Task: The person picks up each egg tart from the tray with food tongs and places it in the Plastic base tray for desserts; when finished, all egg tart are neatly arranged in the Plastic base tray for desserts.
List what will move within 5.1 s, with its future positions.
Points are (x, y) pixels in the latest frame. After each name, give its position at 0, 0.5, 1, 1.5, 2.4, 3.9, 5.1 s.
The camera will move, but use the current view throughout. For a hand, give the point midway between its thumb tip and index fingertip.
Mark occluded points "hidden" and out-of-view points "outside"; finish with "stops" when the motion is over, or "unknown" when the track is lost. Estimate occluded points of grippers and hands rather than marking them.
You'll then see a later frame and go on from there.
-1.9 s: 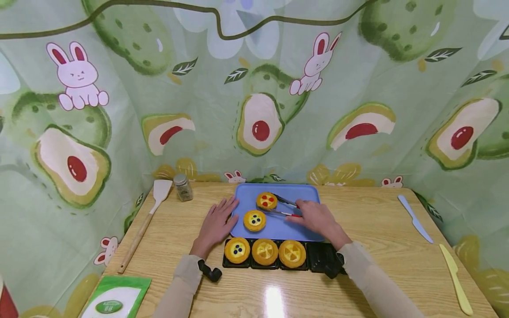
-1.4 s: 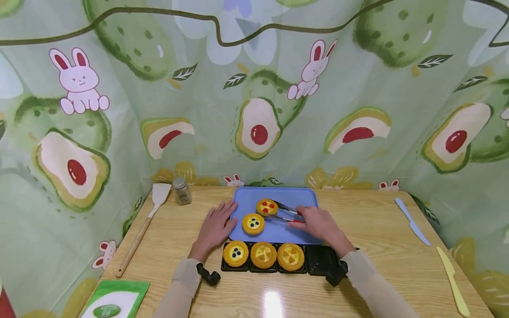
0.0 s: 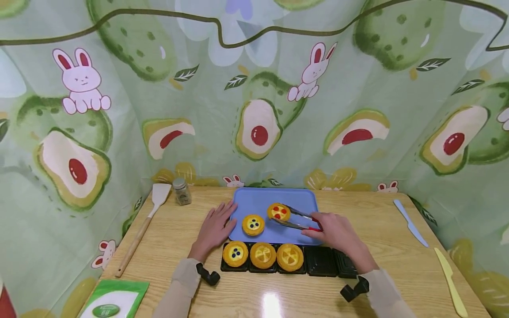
metal food tongs with red handles: (302, 222) (308, 225) (318, 232) (333, 244) (348, 268) (318, 233) (284, 228)
egg tart with red berries: (278, 213) (284, 216) (293, 223) (306, 232) (322, 256) (318, 259) (318, 259)
right hand: (309, 230) (315, 234) (328, 243) (342, 254) (357, 280) (325, 241) (290, 233)

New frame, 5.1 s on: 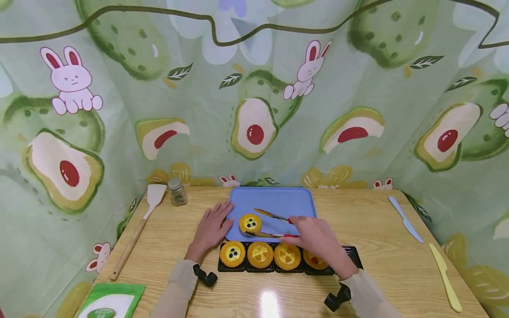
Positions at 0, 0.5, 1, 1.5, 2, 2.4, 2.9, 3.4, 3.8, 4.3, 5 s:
metal food tongs with red handles: (281, 227) (275, 227) (272, 226) (274, 226) (280, 225) (289, 226) (303, 228) (320, 231) (338, 233) (361, 245) (376, 267)
egg tart with blueberries: (251, 224) (251, 224) (251, 224) (252, 223) (258, 220) (265, 219) (278, 219) (294, 220) (313, 220) (334, 228) (348, 251)
right hand: (287, 232) (281, 232) (279, 231) (281, 231) (288, 232) (297, 232) (310, 235) (326, 240) (346, 246) (370, 260) (384, 282)

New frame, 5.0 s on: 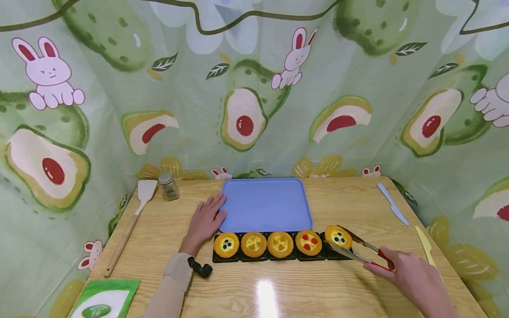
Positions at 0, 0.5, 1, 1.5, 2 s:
metal food tongs with red handles: (364, 252) (362, 255) (364, 247) (359, 223) (357, 214)
right hand: (372, 265) (368, 268) (371, 261) (363, 238) (359, 231)

